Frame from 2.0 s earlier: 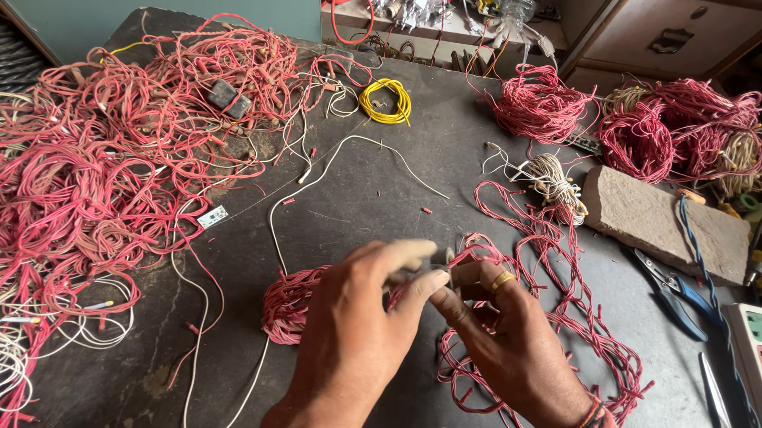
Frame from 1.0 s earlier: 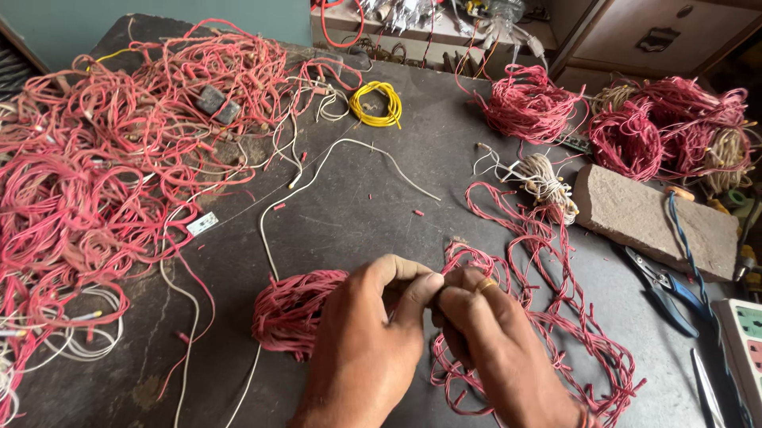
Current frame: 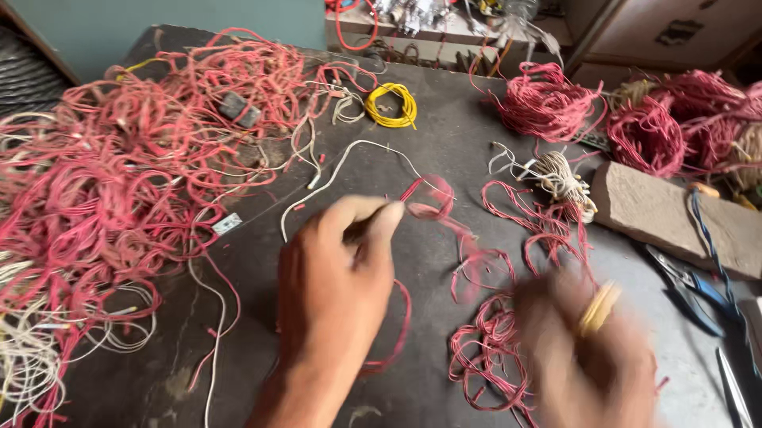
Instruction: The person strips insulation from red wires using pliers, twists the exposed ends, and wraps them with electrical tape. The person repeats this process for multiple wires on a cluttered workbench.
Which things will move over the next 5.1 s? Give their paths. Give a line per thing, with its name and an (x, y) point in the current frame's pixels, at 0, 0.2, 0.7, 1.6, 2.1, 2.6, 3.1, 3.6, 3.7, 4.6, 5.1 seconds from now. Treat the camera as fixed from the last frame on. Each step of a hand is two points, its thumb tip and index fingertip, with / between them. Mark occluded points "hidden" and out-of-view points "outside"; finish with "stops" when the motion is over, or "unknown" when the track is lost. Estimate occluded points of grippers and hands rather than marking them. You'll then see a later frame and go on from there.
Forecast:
coil of red wire: (314, 307) (314, 307) (314, 307) (314, 307) (343, 312) (399, 293) (418, 254) (416, 247) (415, 247) (395, 253) (418, 268)
loose spliced red wire: (476, 273) (510, 307) (510, 306) (500, 320) (581, 304) stops
roll of black electrical tape: (627, 266) (662, 251) (663, 307) stops
left hand: (393, 201)/(383, 207) (377, 242)/(378, 244) (431, 283)/(427, 277) (344, 276)/(312, 231) (342, 306)/(313, 270) (414, 304)/(399, 245) (407, 236)/(426, 238) (414, 227)/(422, 256) (406, 239)/(426, 253) (382, 219)/(386, 259) (429, 242)/(430, 271)
right hand: (516, 276)/(514, 255) (628, 238)/(639, 244) (463, 289)/(450, 260) (533, 254)/(517, 251) (484, 268)/(496, 236) (435, 298)/(414, 277) (466, 257)/(434, 250) (472, 254)/(441, 247) (473, 258)/(443, 246) (433, 278)/(426, 294) (434, 283)/(418, 284)

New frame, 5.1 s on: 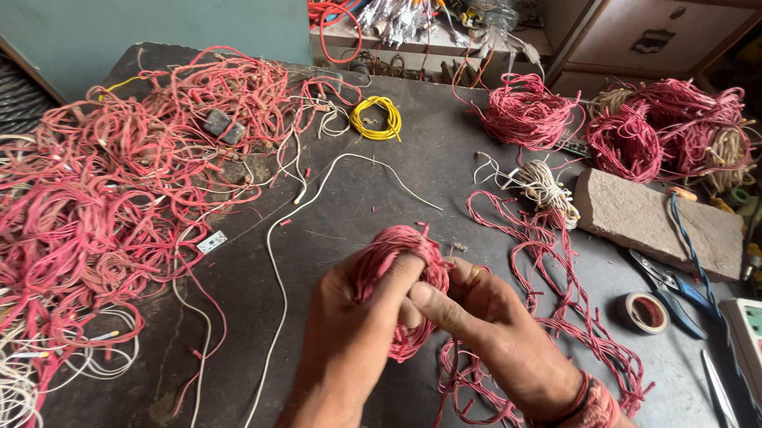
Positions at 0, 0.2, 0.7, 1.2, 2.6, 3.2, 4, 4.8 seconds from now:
coil of red wire: (401, 285) (406, 290) (410, 289) (420, 295) (281, 223) (414, 334) (367, 243) (243, 208)
loose spliced red wire: (560, 319) (560, 319) (560, 319) (560, 319) (527, 320) (496, 356) (486, 377) (456, 360)
left hand: (415, 254)/(417, 284) (424, 264)/(423, 294) (410, 241)/(420, 276) (435, 251)/(451, 267) (198, 200)/(261, 198) (399, 305)/(386, 335) (394, 265)/(368, 260) (154, 209)/(210, 185)
right hand: (422, 296)/(407, 297) (433, 289)/(417, 289) (431, 283)/(407, 280) (461, 290)/(418, 282) (411, 298)/(387, 319) (459, 284)/(461, 269) (449, 320)/(439, 342) (416, 328)/(418, 313)

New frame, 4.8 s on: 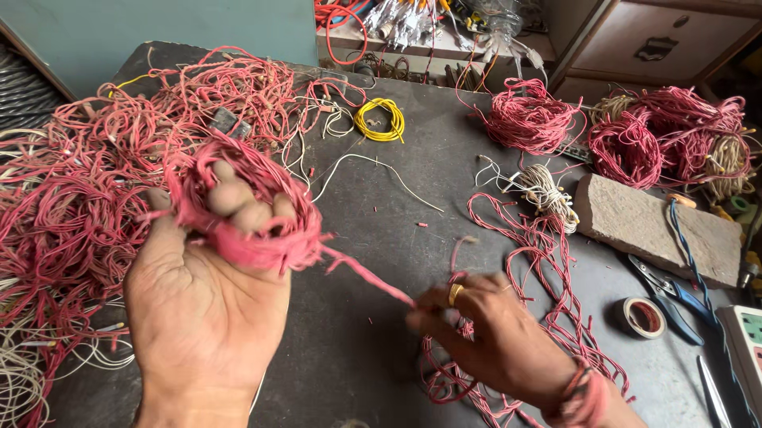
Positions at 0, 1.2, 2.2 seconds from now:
coil of red wire: (248, 204) (242, 221) (354, 330)
loose spliced red wire: (452, 357) (484, 366) (495, 359)
left hand: (161, 204)/(216, 181) (155, 188)/(170, 194) (302, 228)/(355, 304)
right hand: (414, 327)/(416, 312) (448, 294)/(446, 321) (495, 263)/(482, 280)

